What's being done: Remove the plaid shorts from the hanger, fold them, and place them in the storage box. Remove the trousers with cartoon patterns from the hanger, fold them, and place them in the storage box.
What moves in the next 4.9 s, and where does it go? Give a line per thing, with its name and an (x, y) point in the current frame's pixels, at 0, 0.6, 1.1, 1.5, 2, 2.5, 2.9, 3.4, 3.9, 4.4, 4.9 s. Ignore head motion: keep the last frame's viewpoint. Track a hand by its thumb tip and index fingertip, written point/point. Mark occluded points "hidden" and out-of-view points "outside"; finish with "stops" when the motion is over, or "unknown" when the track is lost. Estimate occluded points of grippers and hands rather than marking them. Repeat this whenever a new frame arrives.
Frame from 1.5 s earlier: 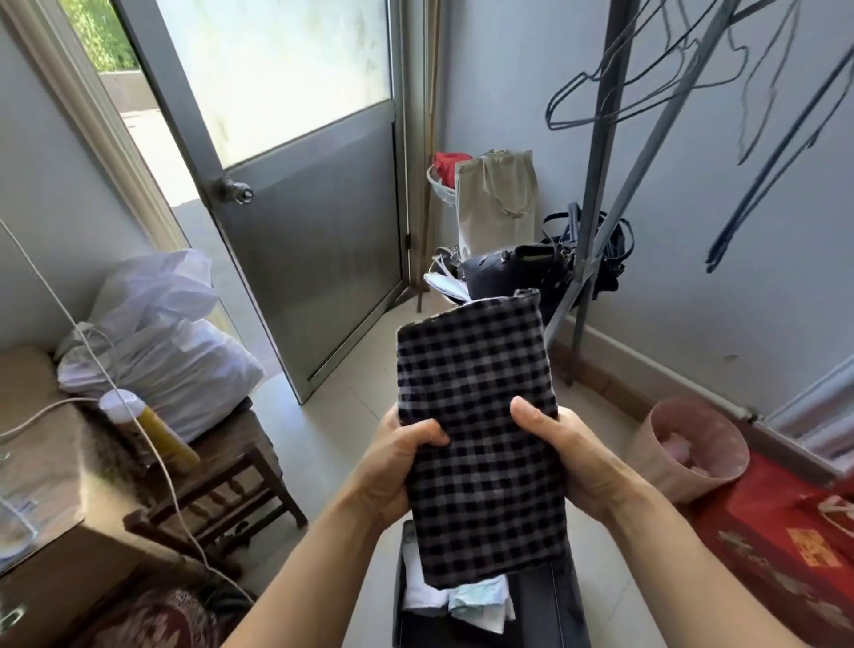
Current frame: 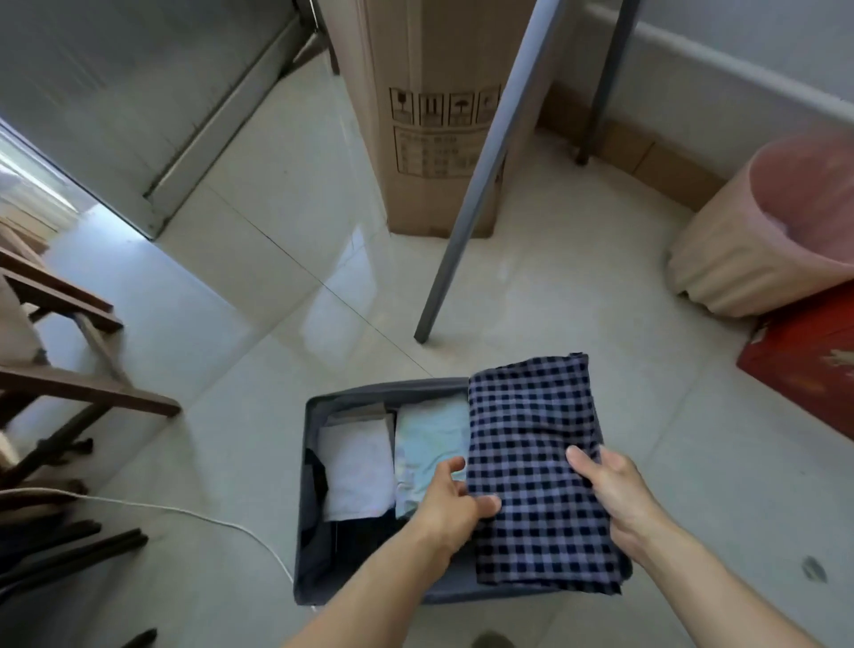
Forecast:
left hand: (501, 496)/(468, 461) (501, 495)/(484, 464) (495, 494)/(494, 471) (480, 509)/(475, 491) (612, 557)/(607, 518) unknown
right hand: (564, 447)/(557, 443) (557, 446)/(565, 438) (552, 473)/(562, 451) (551, 501)/(545, 489) (766, 527)/(725, 502) unknown

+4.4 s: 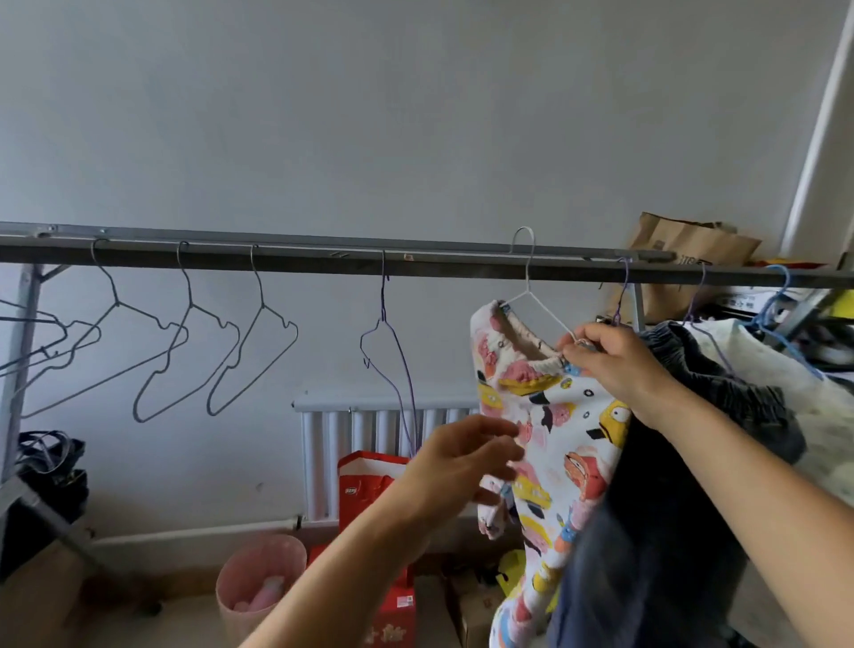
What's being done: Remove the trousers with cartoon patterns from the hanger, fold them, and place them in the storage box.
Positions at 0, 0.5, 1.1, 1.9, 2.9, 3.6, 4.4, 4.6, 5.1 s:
cartoon-patterned trousers: (550, 448) (568, 572) (506, 561) (421, 559) (270, 563) outside outside outside outside
white wire hanger: (531, 310) (544, 400) (497, 381) (533, 381) (488, 349) (375, 372) hidden hidden hidden
left hand: (506, 439)/(519, 431) (503, 413)/(488, 432) (437, 396)/(436, 422) (427, 406)/(429, 432) (251, 394)/(267, 409) (96, 430)/(110, 448) outside outside outside
right hand: (565, 351)/(563, 360) (629, 452)/(636, 463) (674, 455)/(709, 493) (682, 333)/(704, 364) (536, 353)/(540, 392) (166, 556)/(197, 518) (81, 535)/(140, 541) (113, 550)/(163, 555) (112, 535)/(115, 540)

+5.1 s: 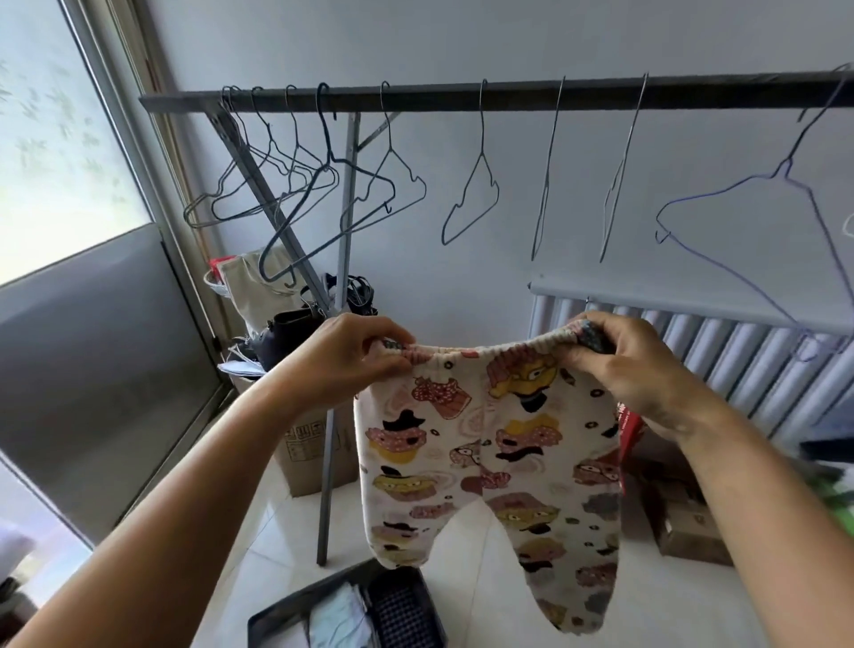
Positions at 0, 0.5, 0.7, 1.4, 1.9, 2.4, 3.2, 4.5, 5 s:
cartoon-patterned trousers: (491, 461) (489, 500) (493, 515) (462, 497) (503, 469) (522, 428) (515, 425) (505, 409) (499, 458)
left hand: (411, 361)/(414, 345) (469, 400)/(463, 395) (455, 397)/(457, 394) (426, 354)/(430, 348) (460, 384)/(442, 372) (437, 412)/(466, 420) (416, 399)/(431, 399) (444, 390)/(443, 391) (461, 380)/(459, 382)
right hand: (552, 346)/(556, 350) (525, 367)/(517, 361) (517, 386)/(507, 371) (468, 431)/(465, 398) (530, 316)/(520, 319) (570, 268)/(550, 267) (638, 266)/(627, 269) (522, 350)/(497, 343) (539, 358)/(545, 337)

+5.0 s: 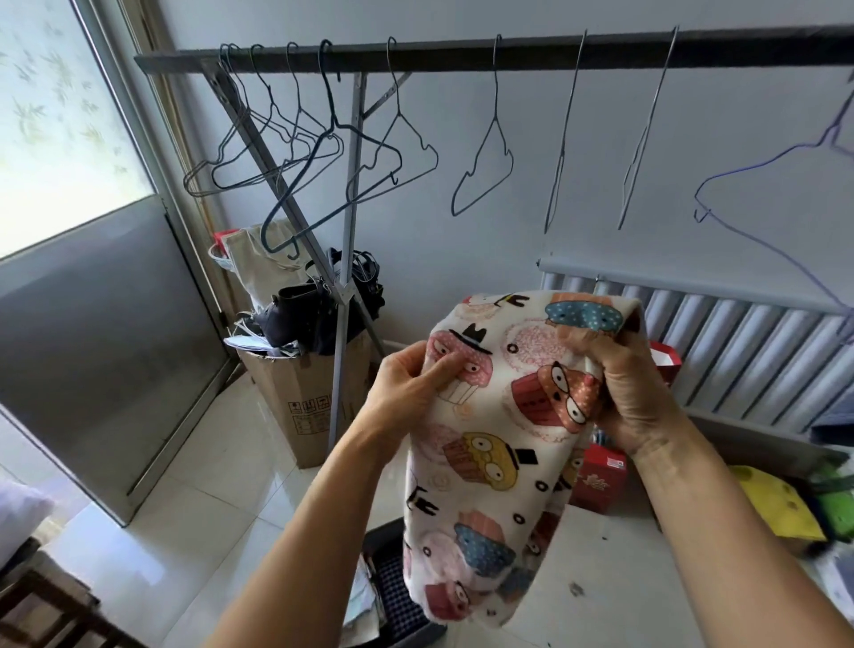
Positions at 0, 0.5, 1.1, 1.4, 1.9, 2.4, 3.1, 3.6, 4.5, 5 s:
cartoon-patterned trousers: (504, 434) (498, 407) (489, 429) (490, 423) (483, 420) (461, 424) (472, 448) (494, 411) (463, 404) (448, 393)
left hand: (467, 355)/(465, 358) (444, 332)/(449, 343) (440, 367)/(402, 268) (431, 360)/(431, 301) (437, 349)/(436, 321) (456, 350)/(442, 336) (489, 309)/(462, 327) (431, 385)/(469, 395) (432, 368)/(428, 352) (446, 360)/(448, 340)
right hand: (549, 333)/(555, 312) (532, 385)/(528, 355) (542, 365)/(577, 281) (542, 359)/(584, 279) (541, 354)/(541, 333) (529, 348)/(551, 319) (483, 370)/(486, 358) (537, 319)/(530, 316) (491, 376)/(486, 352) (445, 416)/(494, 276)

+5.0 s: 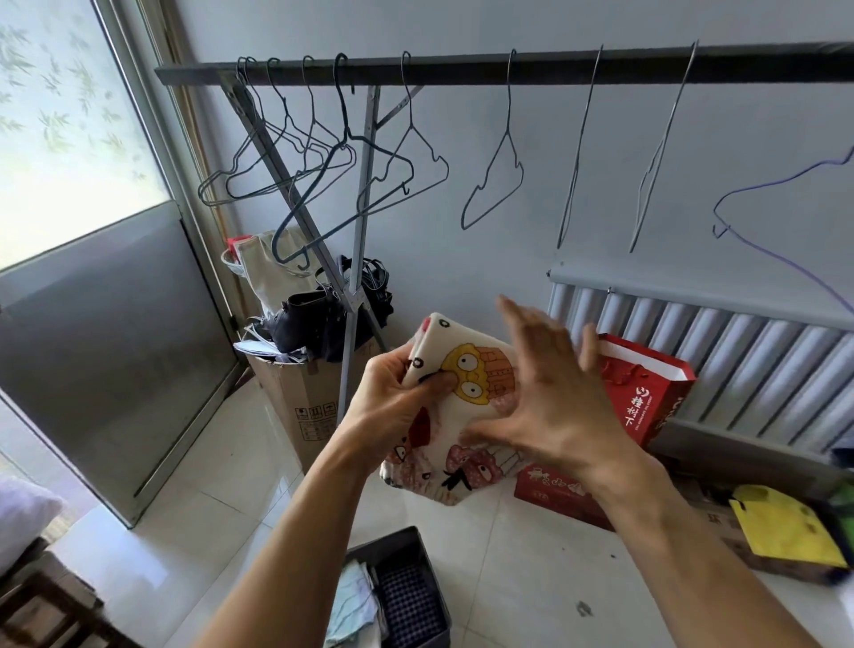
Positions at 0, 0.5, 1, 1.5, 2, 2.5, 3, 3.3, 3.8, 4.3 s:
cartoon-patterned trousers: (456, 412) (482, 410) (494, 394) (450, 375) (376, 376) (314, 371) (290, 382) (293, 413) (311, 449) (370, 549)
left hand: (455, 378)/(457, 356) (470, 381)/(445, 357) (517, 517)/(492, 379) (453, 413)/(433, 366) (323, 364)/(383, 368) (282, 389)/(300, 369) (208, 383)/(274, 383) (276, 372)/(273, 388) (268, 427)/(296, 444) (348, 572)/(341, 567)
right hand: (453, 435)/(505, 292) (478, 379)/(498, 369) (508, 360)/(516, 368) (479, 327)/(463, 346) (352, 368)/(382, 346) (309, 364)/(388, 364) (324, 377)/(342, 358) (294, 379)/(322, 367) (313, 411)/(320, 417) (387, 541)/(387, 534)

